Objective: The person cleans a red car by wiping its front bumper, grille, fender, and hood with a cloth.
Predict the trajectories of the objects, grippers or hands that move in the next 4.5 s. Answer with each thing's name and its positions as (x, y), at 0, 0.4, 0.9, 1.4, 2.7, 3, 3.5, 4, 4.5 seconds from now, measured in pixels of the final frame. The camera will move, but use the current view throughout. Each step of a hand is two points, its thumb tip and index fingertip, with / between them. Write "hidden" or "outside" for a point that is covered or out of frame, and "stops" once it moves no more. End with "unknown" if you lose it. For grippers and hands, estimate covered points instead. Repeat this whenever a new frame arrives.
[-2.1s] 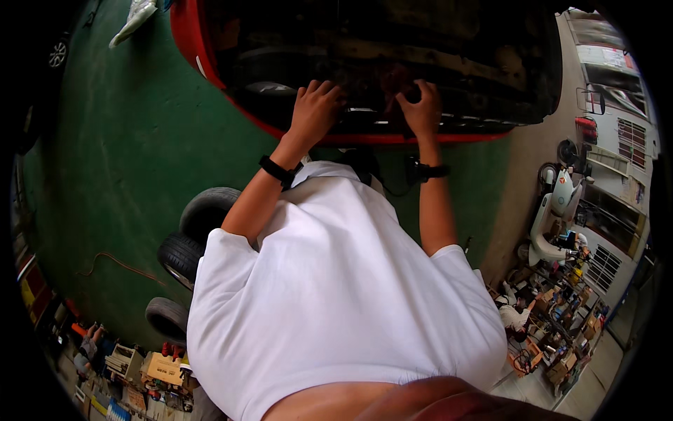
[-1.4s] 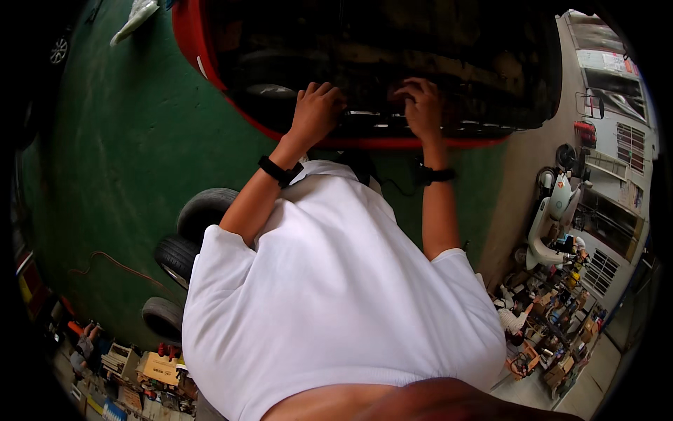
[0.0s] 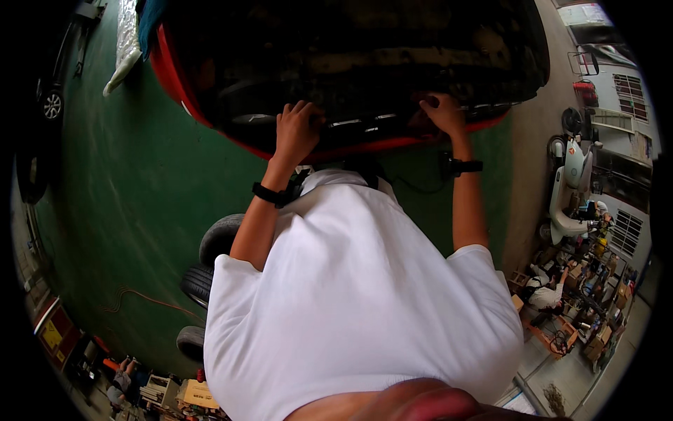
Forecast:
maroon cleaning cloth: (426, 114) (430, 106) (447, 103) (433, 98) (447, 99) (439, 106) (434, 102) (455, 97) (488, 104)
left hand: (318, 121)/(318, 114) (317, 121)/(315, 115) (320, 119)/(316, 114) (313, 120)/(313, 116) (414, 110)/(412, 96) (418, 108)/(415, 96) (408, 114)/(411, 93) (425, 103)/(423, 91) (486, 133)/(481, 115)
right hand: (419, 102)/(427, 96) (421, 100)/(428, 99) (439, 97)/(448, 101) (434, 89)/(440, 90) (437, 109)/(440, 100) (437, 110)/(437, 101) (430, 109)/(431, 103) (450, 107)/(453, 97) (494, 111)/(492, 101)

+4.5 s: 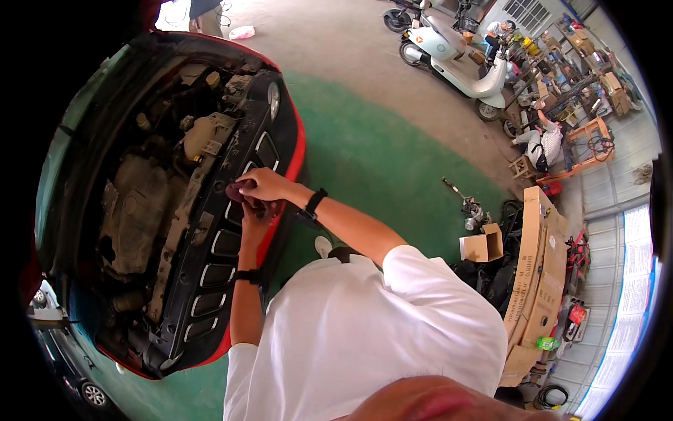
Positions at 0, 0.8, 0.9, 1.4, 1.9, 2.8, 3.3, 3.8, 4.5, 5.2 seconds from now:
maroon cleaning cloth: (239, 192) (241, 147) (244, 144) (247, 145) (249, 135) (247, 143) (251, 132) (240, 143) (248, 134) (247, 136)
left hand: (271, 205)/(255, 197) (247, 167)/(234, 154) (252, 161)/(238, 148) (255, 172)/(242, 158) (253, 162)/(230, 145) (248, 172)/(224, 159) (251, 164)/(226, 153) stops
right hand: (242, 195)/(239, 184) (259, 167)/(255, 149) (260, 157)/(257, 138) (258, 168)/(250, 148) (250, 152)/(250, 139) (253, 154)/(250, 143) (255, 143)/(258, 133) (247, 155)/(252, 145) (253, 144)/(256, 132) (260, 147)/(257, 136)

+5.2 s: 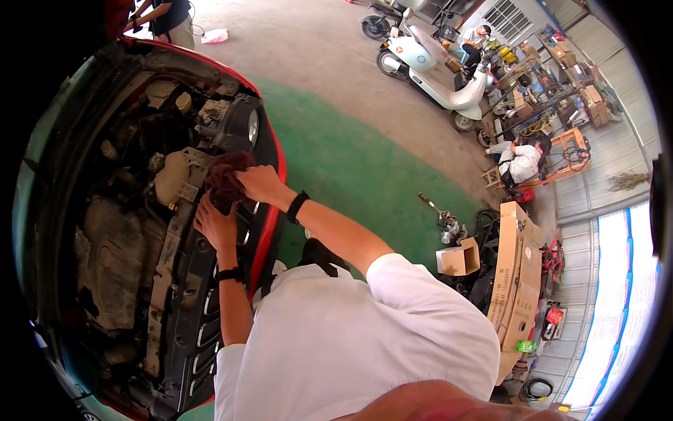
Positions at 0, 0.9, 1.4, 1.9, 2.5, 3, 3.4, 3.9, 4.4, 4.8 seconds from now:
maroon cleaning cloth: (228, 176) (232, 178) (225, 169) (228, 152) (237, 119) (238, 134) (244, 228) (207, 299) (188, 394) (187, 378)
left hand: (233, 204)/(207, 192) (233, 205)/(208, 195) (218, 193)/(204, 196) (211, 200)/(202, 202) (211, 206)/(201, 206) (229, 192)/(211, 185) (247, 240)/(232, 219) (217, 313)/(205, 295) (197, 393)/(187, 398) (202, 377)/(186, 383)
right hand: (243, 189)/(239, 176) (248, 193)/(240, 183) (240, 185)/(226, 179) (248, 163)/(234, 156) (252, 122)/(242, 105) (257, 149)/(247, 137) (252, 239)/(239, 217) (230, 276)/(207, 269) (228, 274)/(205, 268) (223, 271)/(208, 254)

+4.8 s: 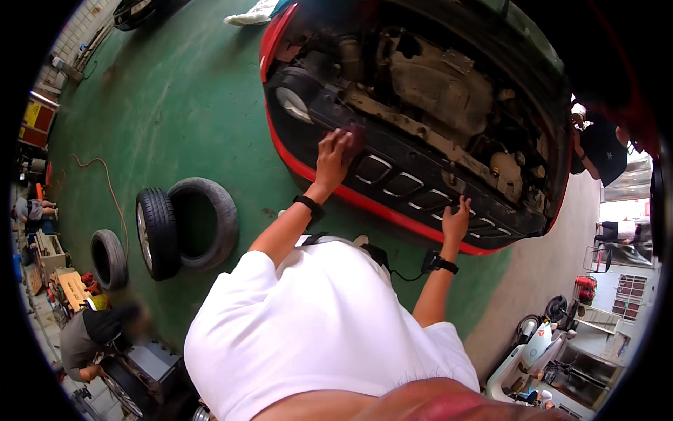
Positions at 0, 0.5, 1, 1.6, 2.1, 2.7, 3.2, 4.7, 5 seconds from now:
maroon cleaning cloth: (350, 139) (292, 87) (310, 98) (282, 65) (297, 31) (278, 52) (302, 96) (311, 112) (320, 117)
left hand: (345, 156)/(347, 136) (299, 100)/(296, 81) (298, 106)/(309, 93) (281, 82)/(292, 59) (300, 41)/(309, 27) (274, 58)/(300, 49) (303, 33)/(313, 29) (314, 46)/(315, 45) (314, 45)/(315, 44)
right hand: (447, 207)/(461, 195) (417, 191)/(433, 178) (421, 195)/(435, 186) (430, 200)/(442, 208) (419, 188)/(430, 196) (254, 64)/(286, 49) (294, 97)/(316, 91) (306, 106)/(318, 115) (316, 108)/(328, 123)

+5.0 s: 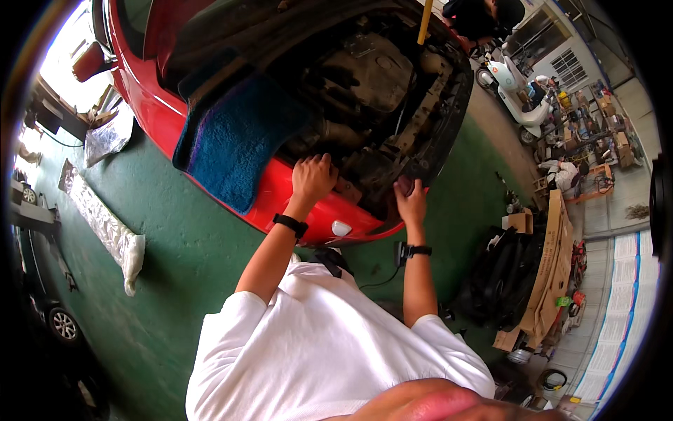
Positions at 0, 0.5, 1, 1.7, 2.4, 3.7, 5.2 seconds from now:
maroon cleaning cloth: (406, 184) (400, 191) (386, 193) (302, 175) (344, 204) (326, 141) (184, 114)
left hand: (332, 167)/(325, 165) (330, 166)/(325, 164) (343, 177)/(337, 154) (261, 144)/(246, 121) (255, 144)/(242, 121) (202, 94)/(189, 85) (185, 122)/(180, 104)
right hand: (395, 186)/(412, 179) (392, 189)/(409, 183) (382, 178)/(390, 171) (292, 177)/(299, 153) (338, 223)/(341, 201) (304, 143)/(316, 139) (189, 151)/(185, 121)

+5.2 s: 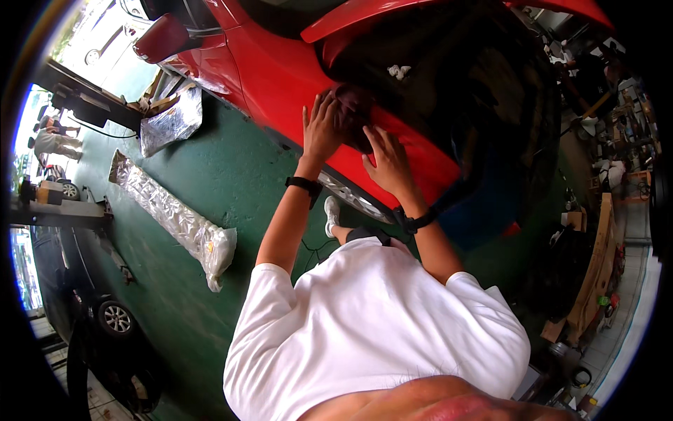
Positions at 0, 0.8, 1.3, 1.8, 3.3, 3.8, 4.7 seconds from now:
maroon cleaning cloth: (352, 114) (363, 67) hidden hidden hidden hidden hidden
left hand: (347, 121)/(338, 100) (350, 90)/(359, 73) (340, 79)/(346, 55) (304, 37)/(302, 31) (304, 38)/(302, 33) (309, 36)/(307, 31) (311, 36)/(308, 32)
right hand: (366, 157)/(366, 125) (377, 81)/(375, 63) (411, 83)/(427, 66) (409, 48)/(414, 32) (373, 57)/(377, 51) (399, 33)/(406, 30) (391, 28)/(409, 11)

